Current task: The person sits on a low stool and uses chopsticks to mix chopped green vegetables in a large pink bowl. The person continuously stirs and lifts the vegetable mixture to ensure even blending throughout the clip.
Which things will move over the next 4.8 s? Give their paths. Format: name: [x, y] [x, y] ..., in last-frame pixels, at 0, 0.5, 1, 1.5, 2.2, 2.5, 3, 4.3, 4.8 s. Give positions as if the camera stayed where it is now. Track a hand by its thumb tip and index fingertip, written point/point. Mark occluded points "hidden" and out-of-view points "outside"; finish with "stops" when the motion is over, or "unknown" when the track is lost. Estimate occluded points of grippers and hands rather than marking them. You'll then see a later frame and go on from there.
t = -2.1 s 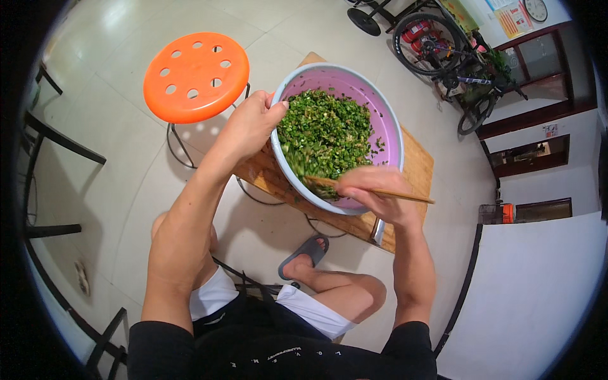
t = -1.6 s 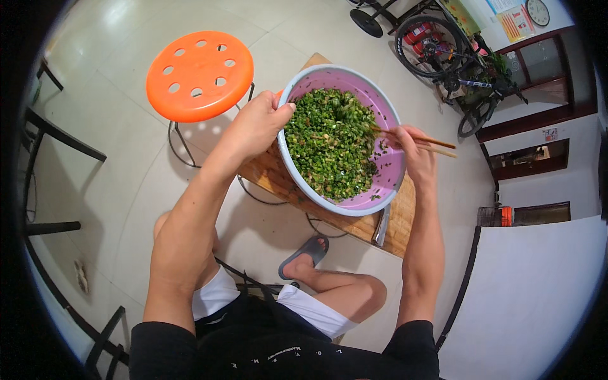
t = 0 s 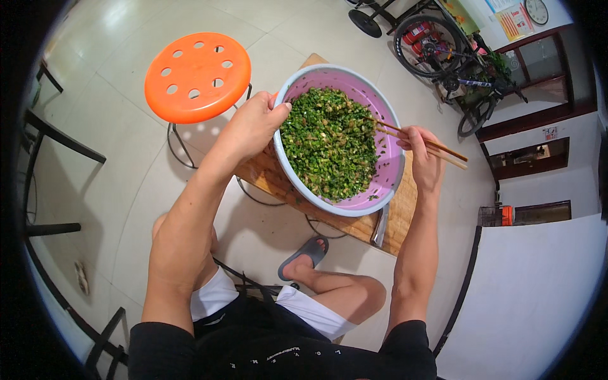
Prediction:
pair of wooden chopsticks: [418, 142] [388, 119] [375, 169] [371, 174] [379, 149] [366, 168] [383, 118] [415, 147] [382, 120]
right hand: [409, 129]/[403, 128] [384, 112]/[377, 111] [361, 163]/[355, 163] [353, 167]/[350, 164] [362, 140]/[356, 141] [339, 162]/[337, 157] [378, 103]/[369, 108] [401, 139]/[395, 141] [368, 115]/[363, 116]

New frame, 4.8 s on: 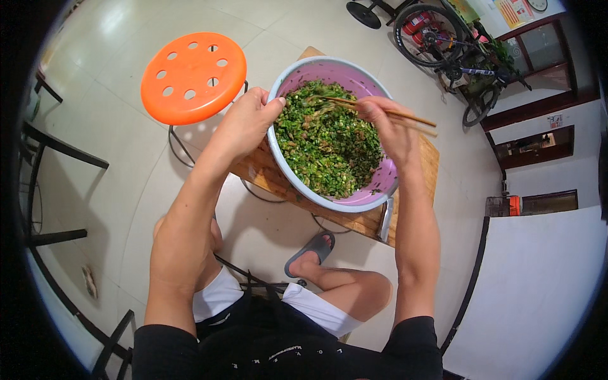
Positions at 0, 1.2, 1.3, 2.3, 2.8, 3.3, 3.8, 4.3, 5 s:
pair of wooden chopsticks: [382, 112] [407, 123] [412, 131] [396, 85] [382, 59] [425, 133] [413, 97] [429, 144] [417, 197]
right hand: [366, 108]/[362, 109] [397, 111]/[387, 117] [401, 120]/[393, 125] [371, 77]/[369, 89] [366, 55]/[367, 61] [413, 126]/[410, 132] [402, 89]/[398, 92] [418, 135]/[415, 141] [402, 181]/[408, 188]

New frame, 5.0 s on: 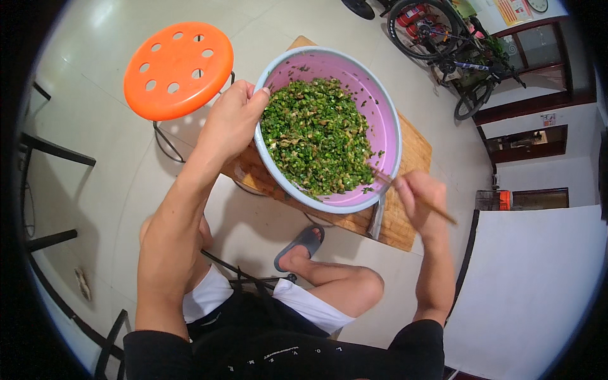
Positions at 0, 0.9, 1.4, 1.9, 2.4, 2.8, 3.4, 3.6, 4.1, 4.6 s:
pair of wooden chopsticks: [412, 196] [397, 118] [283, 73] [312, 76] [357, 46] [320, 29] [413, 103] [431, 120] [388, 127] [389, 124]
chopped green vegetable mixture: [316, 137] [311, 136] [307, 151] [311, 147] [319, 132] [316, 132] [319, 136] stops
left hand: [266, 90]/[255, 107] [259, 80]/[254, 103] [252, 87]/[257, 109] [250, 88]/[256, 110] [252, 90]/[258, 114] [266, 98]/[254, 112] [265, 105]/[251, 116] [264, 101]/[252, 114] stops
right hand: [396, 179]/[402, 186] [362, 108]/[368, 124] [261, 75]/[271, 80] [272, 77]/[284, 86] [337, 35]/[346, 48] [300, 26]/[310, 37] [399, 95]/[400, 109] [418, 100]/[412, 115] [373, 113]/[371, 120] [372, 109]/[364, 116]

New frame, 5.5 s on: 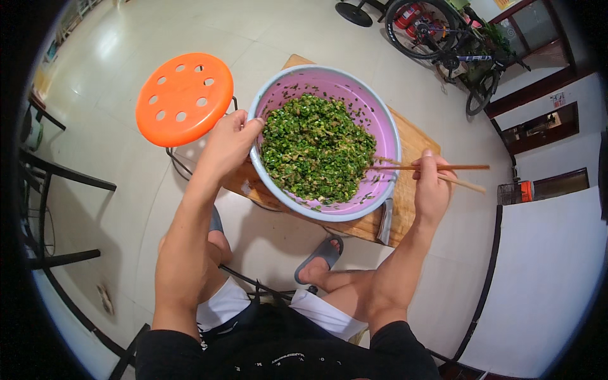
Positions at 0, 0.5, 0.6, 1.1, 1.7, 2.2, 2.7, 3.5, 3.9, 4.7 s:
pair of wooden chopsticks: [427, 170] [408, 163] [425, 171] [399, 170] [383, 197] [378, 198] [404, 174] [412, 169] [388, 186] [393, 151]
left hand: [256, 124]/[255, 133] [259, 126]/[256, 141] [258, 126]/[256, 141] [255, 126]/[254, 140] [261, 125]/[256, 144] [260, 126]/[252, 148] [261, 129]/[251, 151] [262, 127]/[255, 148] stops
right hand: [424, 151]/[412, 163] [410, 148]/[401, 153] [425, 154]/[413, 162] [392, 156]/[384, 160] [366, 188]/[369, 191] [359, 185]/[359, 189] [397, 159]/[393, 163] [409, 158]/[404, 162] [369, 181]/[369, 181] [408, 137]/[407, 136]

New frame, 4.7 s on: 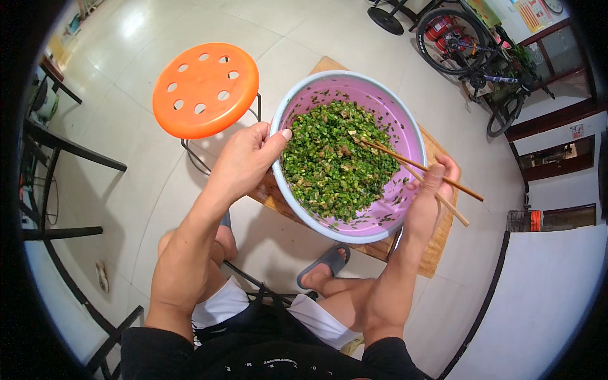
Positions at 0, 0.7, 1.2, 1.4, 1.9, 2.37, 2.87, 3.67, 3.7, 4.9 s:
pair of wooden chopsticks: [418, 174] [402, 194] [368, 191] [405, 210] [371, 184] [419, 186] [423, 196] [416, 169] [412, 170] [369, 210]
right hand: [436, 162]/[434, 159] [409, 196]/[411, 192] [374, 195]/[376, 189] [418, 210]/[415, 206] [384, 188]/[382, 185] [437, 191]/[432, 187] [437, 195]/[432, 193] [424, 171]/[421, 165] [416, 172]/[413, 167] [377, 217]/[370, 205]

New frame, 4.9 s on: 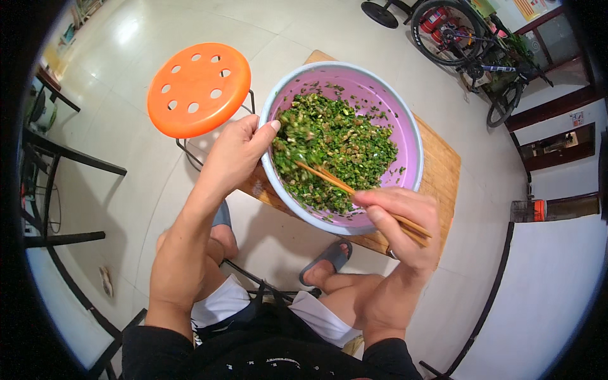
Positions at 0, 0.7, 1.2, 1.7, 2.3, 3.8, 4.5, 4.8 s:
pair of wooden chopsticks: [363, 200] [334, 182] [350, 208] [429, 173] [405, 209] [344, 46] [379, 142] [322, 93]
chopped green vegetable mixture: [333, 151] [332, 147] [332, 151] [333, 151] [332, 152] [332, 150] [303, 159] [318, 157]
left hand: [273, 124]/[262, 145] [275, 125]/[261, 146] [274, 124]/[260, 146] [271, 126]/[271, 135] [271, 124]/[270, 134] [267, 113]/[272, 136] stops
right hand: [371, 207]/[364, 194] [342, 194]/[340, 185] [363, 209]/[361, 200] [438, 171]/[430, 165] [402, 201]/[398, 196] [333, 30]/[340, 35] [359, 120]/[361, 125] [312, 84]/[319, 87]

